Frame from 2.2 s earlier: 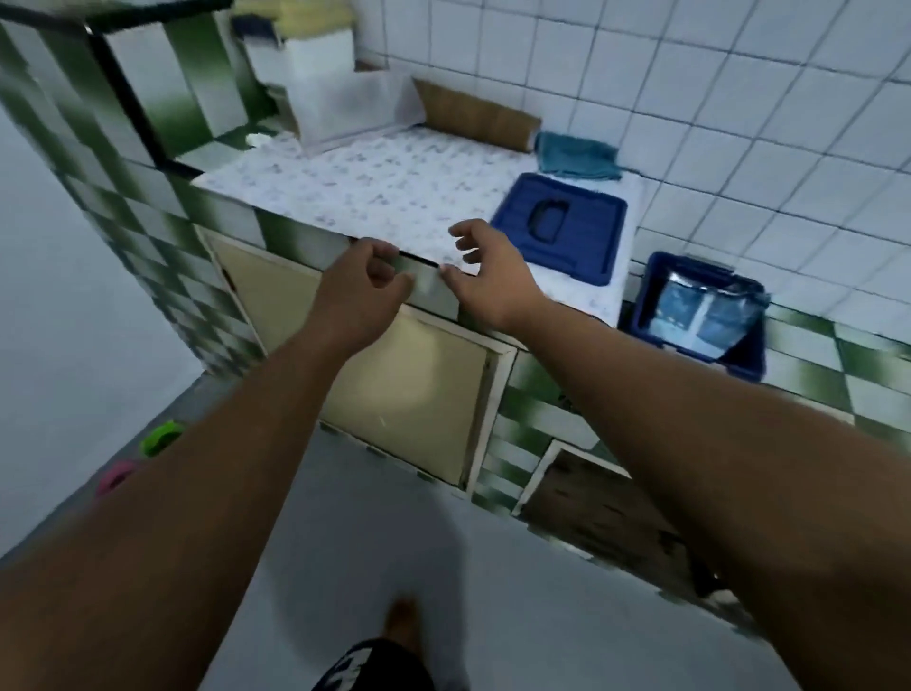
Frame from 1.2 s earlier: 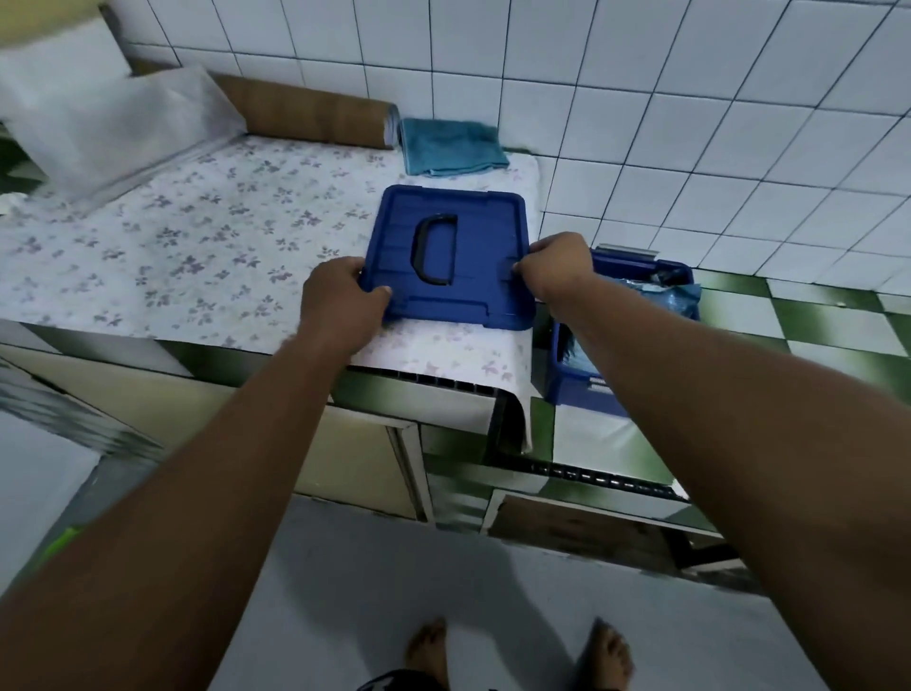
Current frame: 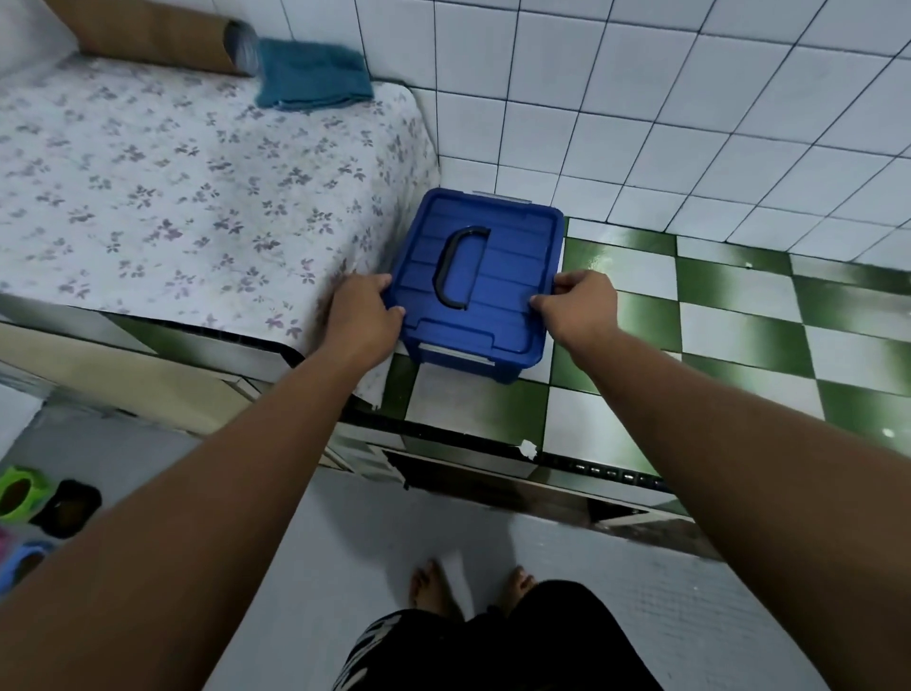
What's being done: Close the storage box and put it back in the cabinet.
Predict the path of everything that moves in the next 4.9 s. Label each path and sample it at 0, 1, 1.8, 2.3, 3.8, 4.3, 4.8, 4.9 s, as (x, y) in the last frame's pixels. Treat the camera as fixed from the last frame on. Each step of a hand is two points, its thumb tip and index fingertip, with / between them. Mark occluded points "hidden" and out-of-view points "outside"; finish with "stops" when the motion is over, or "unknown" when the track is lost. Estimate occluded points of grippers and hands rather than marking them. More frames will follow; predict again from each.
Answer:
blue lid with black handle: (475, 275) (480, 278) (475, 279) (472, 280) (479, 276) (509, 290) (533, 412) (528, 456)
blue plastic storage box: (473, 302) (484, 293) (480, 294) (477, 295) (485, 290) (518, 307) (529, 436) (524, 478)
left hand: (400, 307)/(381, 271) (427, 333)/(414, 354) (447, 356)/(423, 349) (446, 353)/(441, 343) (451, 334)/(444, 341) (480, 316)/(420, 292) (515, 444)/(457, 352) (504, 488)/(447, 383)
right hand: (536, 298)/(549, 284) (503, 177)/(520, 192) (497, 204)/(502, 202) (503, 206)/(505, 204) (497, 208)/(503, 204) (573, 253)/(553, 231) (563, 458)/(639, 380) (555, 521)/(641, 424)

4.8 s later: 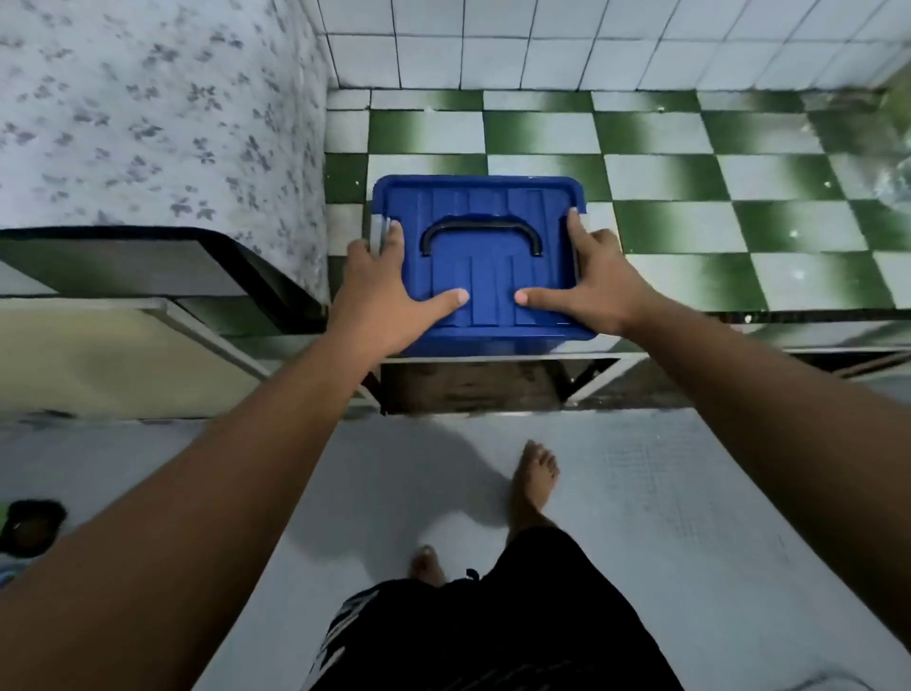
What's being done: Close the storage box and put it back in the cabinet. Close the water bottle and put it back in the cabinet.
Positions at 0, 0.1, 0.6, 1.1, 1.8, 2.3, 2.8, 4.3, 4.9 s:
blue lid with black handle: (480, 256) (483, 295) (492, 437) (461, 384) (447, 362) stops
blue plastic storage box: (480, 276) (482, 310) (491, 440) (461, 388) (448, 369) (450, 377) stops
clear water bottle with green label: (898, 182) (898, 182) (898, 182) (898, 182) (898, 182) (898, 182) (898, 182) outside outside
left hand: (469, 288)/(393, 219) (466, 330)/(389, 251) (469, 472)/(408, 406) (460, 407)/(427, 370) (445, 381)/(423, 349) (484, 432)/(455, 403) (620, 364)/(594, 294) outside outside
right hand: (516, 290)/(575, 208) (519, 344)/(583, 245) (529, 500)/(571, 393) (471, 415)/(499, 359) (460, 380)/(476, 344) (491, 408)/(513, 378) (692, 345)/(733, 301) outside outside

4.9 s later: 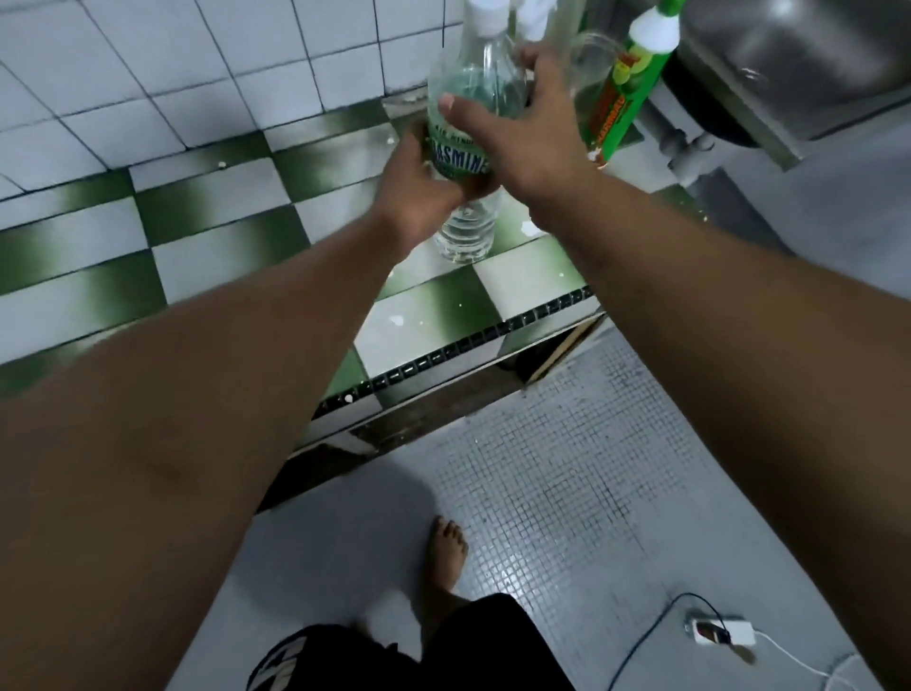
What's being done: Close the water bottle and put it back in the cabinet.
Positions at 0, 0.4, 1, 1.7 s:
clear water bottle with green label: (471, 140) (183, 571) outside (266, 517)
left hand: (500, 184)/(447, 133) (347, 445)/(295, 376) (243, 663)/(200, 601) (299, 483)/(278, 461)
right hand: (441, 102)/(502, 65) (207, 442)/(307, 335) outside/(210, 601) (273, 483)/(285, 447)

